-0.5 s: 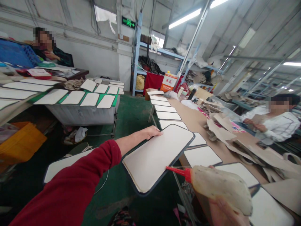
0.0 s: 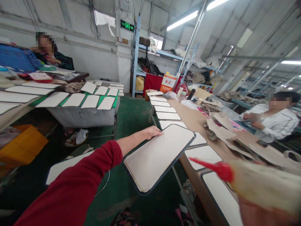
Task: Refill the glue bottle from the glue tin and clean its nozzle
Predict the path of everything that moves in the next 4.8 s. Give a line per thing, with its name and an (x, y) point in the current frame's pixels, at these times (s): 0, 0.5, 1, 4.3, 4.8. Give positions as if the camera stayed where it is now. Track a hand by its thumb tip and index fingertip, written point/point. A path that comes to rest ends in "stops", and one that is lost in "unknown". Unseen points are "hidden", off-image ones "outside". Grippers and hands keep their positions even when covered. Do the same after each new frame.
translucent glue bottle with red nozzle: (261, 185) (233, 183) (213, 181) (255, 193) (227, 171)
white panel with dark trim: (159, 157) (154, 158) (156, 154) (153, 153) (154, 160)
left hand: (164, 133)/(163, 137) (162, 134)/(160, 137) (162, 131)/(161, 134) (165, 128)/(162, 129) (167, 135)/(167, 134)

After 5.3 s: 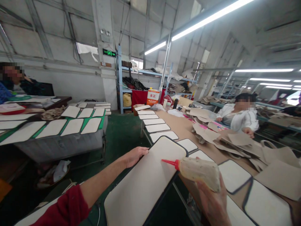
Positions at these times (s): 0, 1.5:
translucent glue bottle with red nozzle: (198, 171) (156, 171)
white panel with dark trim: (147, 182) (113, 183)
left hand: (152, 154)/(155, 154) (119, 157)/(126, 148)
right hand: (199, 175)/(207, 161) (155, 177)/(163, 161)

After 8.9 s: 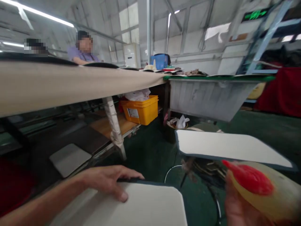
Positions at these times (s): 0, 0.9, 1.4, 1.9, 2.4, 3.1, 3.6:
translucent glue bottle with red nozzle: (266, 192) (161, 159) (154, 155) (154, 163) (154, 169) (154, 173) (159, 174)
white panel with dark trim: (127, 208) outside (68, 223) (71, 221) (69, 224) (73, 214) (81, 207)
left hand: (127, 210)/(145, 191) (97, 194)/(109, 190) (93, 197)/(100, 193) (98, 198)/(107, 195) (96, 203)/(107, 199) (99, 193)/(108, 190) (103, 182)/(109, 180)
right hand: (279, 200)/(274, 177) (160, 163)/(166, 150) (151, 161)/(154, 143) (152, 169)/(155, 147) (152, 174)/(153, 151) (150, 158)/(154, 154) (153, 182)/(164, 155)

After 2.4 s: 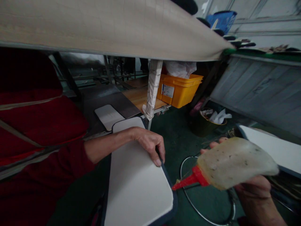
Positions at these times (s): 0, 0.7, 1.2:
translucent glue bottle with red nozzle: (233, 164) (239, 170) (244, 174)
white panel with dark trim: (136, 176) (136, 168) (137, 164)
left hand: (161, 171)/(166, 169) (159, 161)/(163, 161) (155, 151)/(158, 151)
right hand: (237, 171)/(226, 142) (245, 154)/(231, 147) (250, 184)/(243, 152)

